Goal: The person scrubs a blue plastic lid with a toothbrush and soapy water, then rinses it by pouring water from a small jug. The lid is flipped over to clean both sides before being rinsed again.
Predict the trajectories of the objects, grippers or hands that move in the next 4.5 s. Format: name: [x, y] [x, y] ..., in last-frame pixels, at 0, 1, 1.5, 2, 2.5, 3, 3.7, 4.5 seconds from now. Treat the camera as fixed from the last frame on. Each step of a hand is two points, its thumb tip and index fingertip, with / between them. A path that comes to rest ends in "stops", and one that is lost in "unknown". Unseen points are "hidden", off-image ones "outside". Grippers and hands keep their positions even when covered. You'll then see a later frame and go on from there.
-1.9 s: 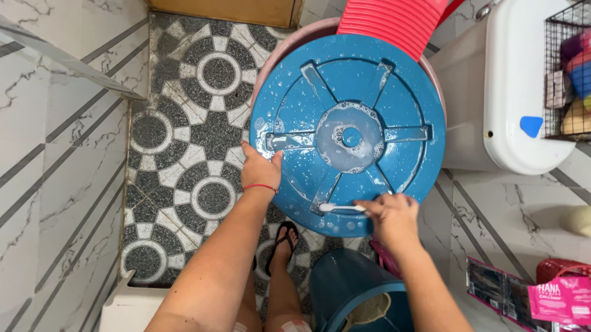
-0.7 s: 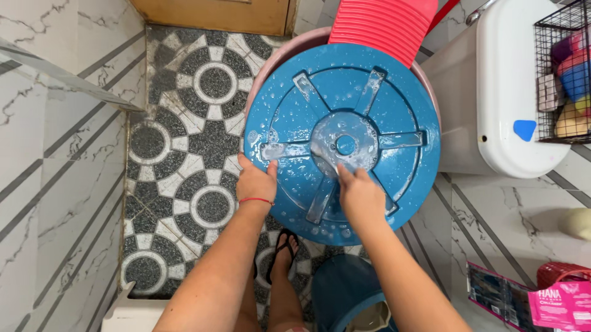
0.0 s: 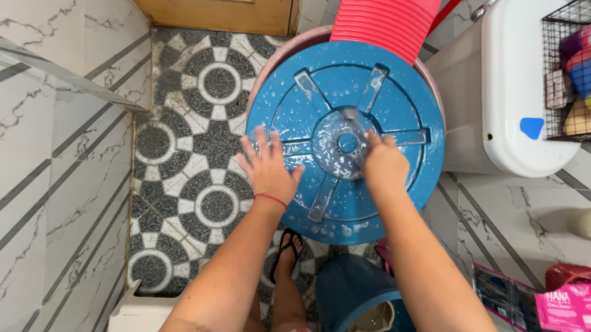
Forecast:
round blue plastic lid: [346, 142] [346, 146] [347, 148] [343, 149] [341, 138] [285, 120] [92, 189] outside
white toothbrush: [362, 129] [353, 137] [399, 170] [443, 181] [462, 170] [467, 88] [108, 101] outside
left hand: [301, 168]/[269, 132] [318, 177]/[299, 127] [310, 172]/[302, 129] [253, 150]/[243, 144] [227, 152]/[229, 147] [196, 177]/[205, 175] [29, 161]/outside outside
right hand: [372, 148]/[369, 135] [365, 156]/[365, 146] [405, 192]/[407, 180] [418, 193]/[427, 195] [428, 187]/[436, 182] [407, 140]/[425, 114] [136, 219]/[149, 154] outside

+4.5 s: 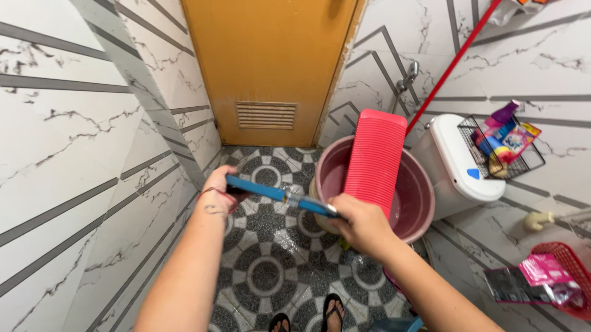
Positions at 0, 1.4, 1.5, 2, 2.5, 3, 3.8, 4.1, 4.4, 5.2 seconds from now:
round blue plastic lid: [280, 196] [389, 207] [388, 206] [386, 208] [370, 204] [372, 198] [384, 184] stops
white toothbrush: [314, 204] [418, 202] [420, 202] [396, 205] [421, 217] [411, 195] [395, 177] [372, 161] [352, 159] [378, 153]
left hand: [232, 164]/[237, 172] [314, 224]/[318, 200] [314, 223]/[318, 197] [314, 222]/[316, 195] [312, 212]/[313, 191] [319, 207]/[319, 192] [355, 188]/[330, 159] stops
right hand: [327, 224]/[326, 214] [424, 221]/[423, 212] [425, 220]/[425, 211] [407, 220]/[408, 218] [427, 231]/[429, 228] [417, 208]/[418, 203] [398, 185]/[398, 181] [382, 171]/[379, 166] [365, 167]/[361, 164] [384, 169]/[381, 160]

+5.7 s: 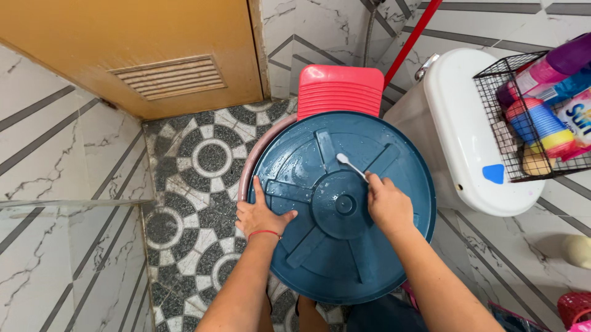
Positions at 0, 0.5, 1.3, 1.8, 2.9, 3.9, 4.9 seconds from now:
white toothbrush: [356, 171] [363, 149] [330, 133] [406, 168] [370, 167] [366, 206] [417, 169]
left hand: [297, 216]/[251, 175] [310, 224]/[281, 175] [317, 236]/[305, 175] stops
right hand: [371, 189]/[368, 177] [366, 172]/[367, 155] [344, 151]/[341, 136] [408, 187]/[412, 173] [379, 187]/[379, 174] [373, 233]/[375, 218] [423, 194]/[425, 177]

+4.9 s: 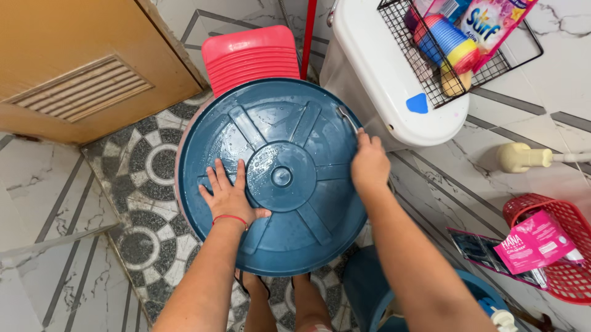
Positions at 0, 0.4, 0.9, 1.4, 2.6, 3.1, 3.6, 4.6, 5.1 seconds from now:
white toothbrush: [352, 124] [369, 156] [376, 201] [377, 196] [287, 190] [269, 157] [265, 150] hidden hidden
right hand: [362, 148]/[361, 130] [376, 181]/[376, 160] [386, 228]/[386, 207] [381, 221]/[384, 200] [306, 204]/[297, 185] [286, 175]/[274, 166] [286, 148]/[274, 144] [233, 212]/[216, 201] [251, 203]/[230, 198]

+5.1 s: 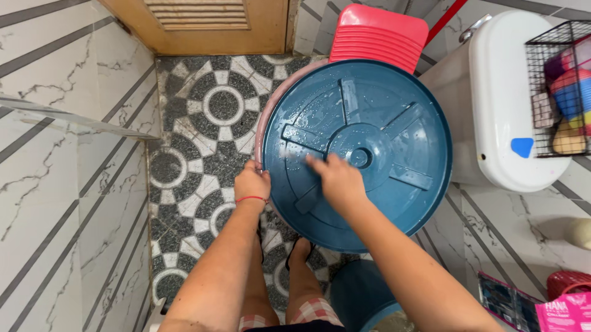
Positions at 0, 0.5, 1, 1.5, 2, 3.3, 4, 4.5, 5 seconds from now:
round blue plastic lid: [358, 157] [357, 158] [354, 159] [353, 158] [351, 162] [346, 163] [351, 166] [363, 180] [363, 180]
white toothbrush: hidden [319, 179] [329, 193] [342, 205] [322, 240] [383, 284] [398, 276] [406, 291] outside
left hand: [266, 172]/[260, 169] [265, 172]/[259, 168] [261, 172]/[255, 171] [261, 174]/[253, 171] [289, 193]/[298, 172] [294, 198]/[318, 186] [288, 202]/[319, 187] [385, 265]/[380, 266] [471, 261]/[471, 264]
right hand: [326, 171]/[308, 158] [342, 193]/[326, 178] [345, 215]/[335, 194] [348, 227]/[344, 209] [334, 247]/[328, 232] [384, 290]/[381, 276] [387, 283]/[394, 270] [356, 288]/[363, 281] [459, 316]/[466, 310]

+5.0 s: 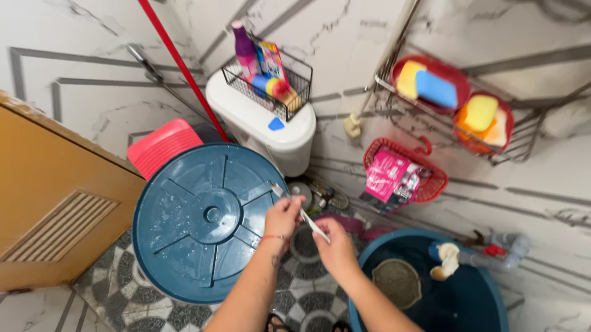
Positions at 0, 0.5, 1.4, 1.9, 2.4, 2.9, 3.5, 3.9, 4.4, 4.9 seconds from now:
white toothbrush: [302, 214] [219, 73] [207, 50] [228, 57] hidden hidden hidden hidden hidden hidden
beige plastic water dipper: [396, 282] [396, 282] [396, 282] [396, 282] [391, 283] [395, 270] [372, 261] [348, 249] [320, 241] [307, 239]
left hand: [298, 199]/[304, 200] [209, 66]/[215, 67] [225, 66]/[213, 64] [305, 186]/[304, 181] [337, 257]/[339, 253] [338, 249]/[340, 249] [337, 253]/[343, 253] [317, 254]/[316, 248] [259, 264]/[266, 262] [261, 275]/[263, 272]
right hand: [317, 234]/[318, 227] [274, 112]/[277, 95] [271, 122]/[270, 113] [361, 256]/[365, 244] [376, 303]/[386, 311] [385, 296]/[388, 296] [360, 300]/[368, 296] [345, 293]/[349, 289] [319, 292]/[324, 291] [308, 294]/[314, 292]

